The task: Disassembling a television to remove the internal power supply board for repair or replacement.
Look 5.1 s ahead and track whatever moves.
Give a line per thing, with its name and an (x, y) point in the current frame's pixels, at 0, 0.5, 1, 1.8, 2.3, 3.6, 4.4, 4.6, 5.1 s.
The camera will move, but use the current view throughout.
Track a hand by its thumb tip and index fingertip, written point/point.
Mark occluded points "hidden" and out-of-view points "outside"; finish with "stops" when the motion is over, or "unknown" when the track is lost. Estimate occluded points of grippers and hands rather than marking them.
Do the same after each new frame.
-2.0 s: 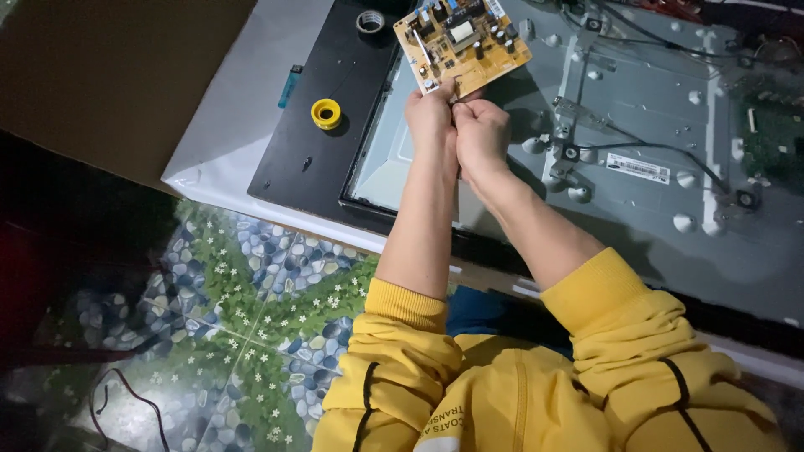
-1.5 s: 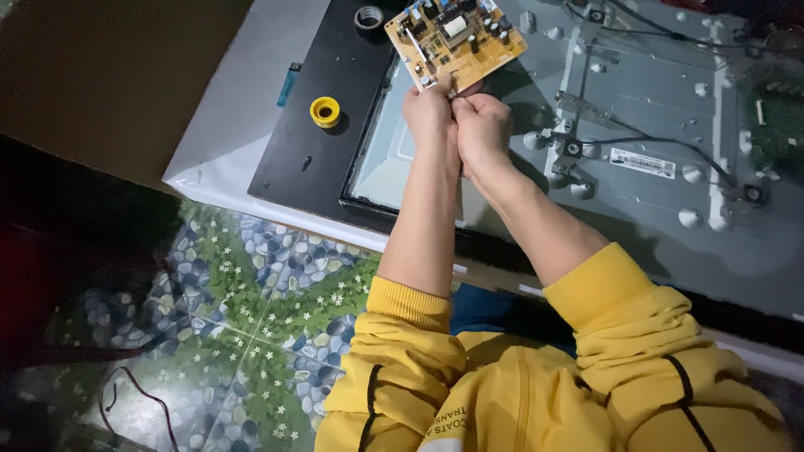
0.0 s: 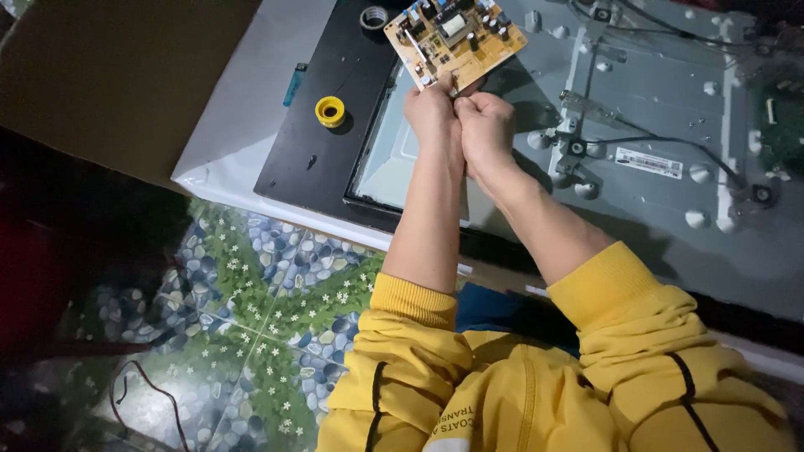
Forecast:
yellow power supply circuit board: (455, 34) (473, 35) (550, 50) (546, 36) (557, 29) (565, 41) (545, 55) (542, 59) (524, 90)
left hand: (442, 76)/(438, 76) (453, 81)/(441, 82) (492, 105)/(488, 83) (472, 111)/(476, 109) (470, 114)/(471, 109) (473, 113)/(474, 115) (473, 125)/(466, 135) (472, 123)/(466, 131) (468, 123)/(475, 117)
right hand: (463, 103)/(457, 120) (469, 116)/(464, 121) (583, 62)/(575, 65) (573, 44)/(567, 38) (574, 48)/(581, 19) (584, 79)/(606, 49) (572, 62)/(574, 49) (572, 66)/(570, 55) (560, 79)/(549, 78)

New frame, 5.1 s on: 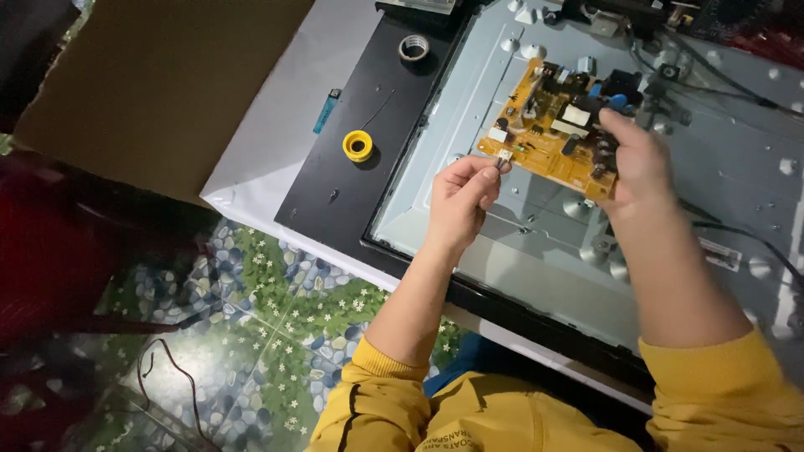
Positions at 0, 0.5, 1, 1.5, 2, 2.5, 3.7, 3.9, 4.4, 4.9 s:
yellow power supply circuit board: (565, 126) (555, 134) (551, 137) (530, 125) (521, 125) (519, 126) (526, 132) (542, 131) (543, 135) (543, 124)
small white cable connector: (504, 156) (501, 155) (501, 159) (497, 162) (497, 164) (494, 166) (484, 156) (485, 156) stops
left hand: (491, 173)/(501, 167) (489, 171)/(496, 166) (491, 173)/(502, 170) (491, 176)/(501, 177) (492, 180)/(500, 176) (490, 181)/(498, 176) (480, 168)/(479, 169) (488, 155)/(485, 167) stops
right hand: (610, 119)/(597, 114) (602, 127)/(589, 129) (599, 126)/(604, 125) (514, 143)/(513, 154) (499, 149)/(518, 163) (496, 148)/(531, 163) (533, 139)/(526, 128) (623, 82)/(645, 53) (592, 102)/(631, 85) (587, 114)/(597, 81)

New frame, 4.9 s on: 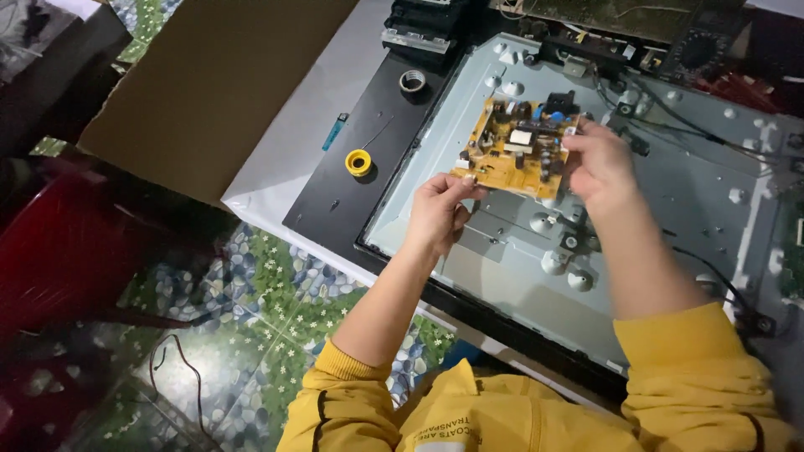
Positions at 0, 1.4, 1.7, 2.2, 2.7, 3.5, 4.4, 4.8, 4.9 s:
yellow power supply circuit board: (519, 148) (552, 131) (556, 129) (594, 116) (567, 135) (563, 138) stops
small white cable connector: (470, 178) (472, 178) (471, 183) (465, 189) (471, 196) (472, 195) stops
left hand: (469, 178)/(463, 187) (467, 183)/(471, 185) (469, 188)/(470, 192) (463, 196)/(466, 189) (468, 203)/(472, 198) (468, 204)/(470, 196) (472, 199)/(473, 195) stops
right hand: (559, 140)/(568, 112) (587, 150)/(608, 107) (596, 153)/(622, 117) (648, 131)/(670, 103) (606, 146)/(621, 119) (604, 153)/(621, 124) (603, 167)/(625, 139) (603, 155)/(622, 126) (600, 150)/(615, 126)

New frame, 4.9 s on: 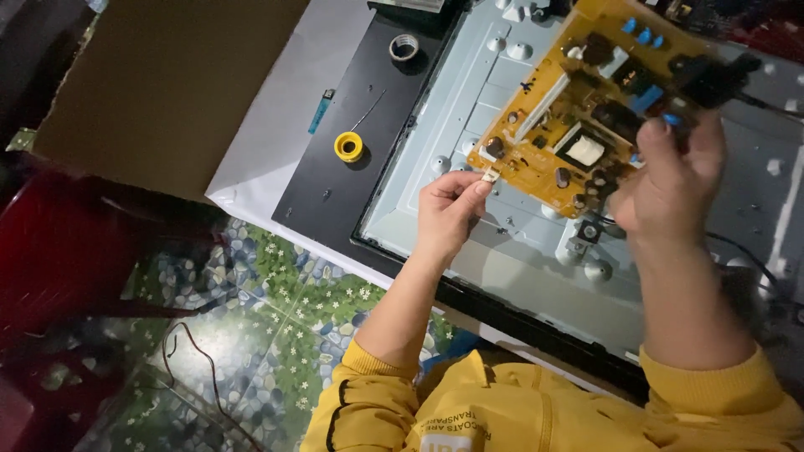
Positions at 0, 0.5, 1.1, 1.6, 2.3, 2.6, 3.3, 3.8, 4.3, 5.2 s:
yellow power supply circuit board: (597, 113) (594, 115) (593, 120) (594, 127) (586, 120) (590, 130) (582, 128) (598, 118) (597, 117) (636, 100)
right hand: (648, 130)/(672, 97) (640, 131)/(664, 96) (642, 145)/(666, 104) (633, 157)/(657, 117) (630, 141)/(661, 107) (635, 150)/(668, 112) (624, 166)/(667, 124) (656, 153)/(690, 110) (659, 147)/(690, 93) (699, 132)/(726, 92)

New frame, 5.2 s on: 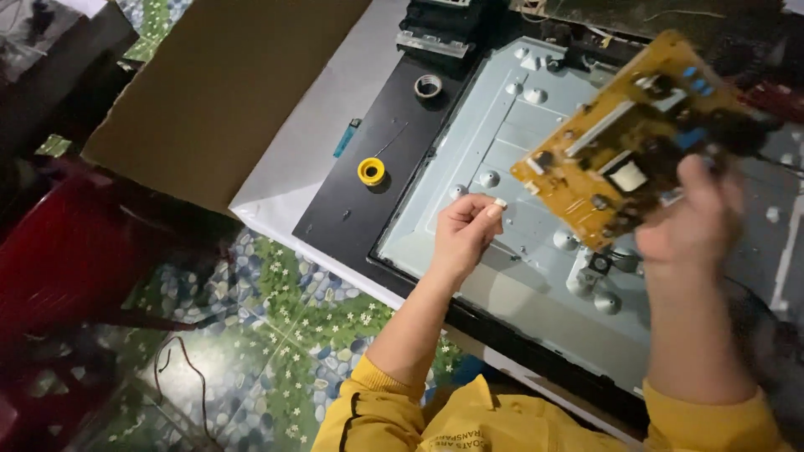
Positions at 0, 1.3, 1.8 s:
yellow power supply circuit board: (628, 141) (611, 152) (611, 153)
right hand: (684, 169)/(704, 136) (657, 185)/(691, 146) (656, 179)/(688, 138)

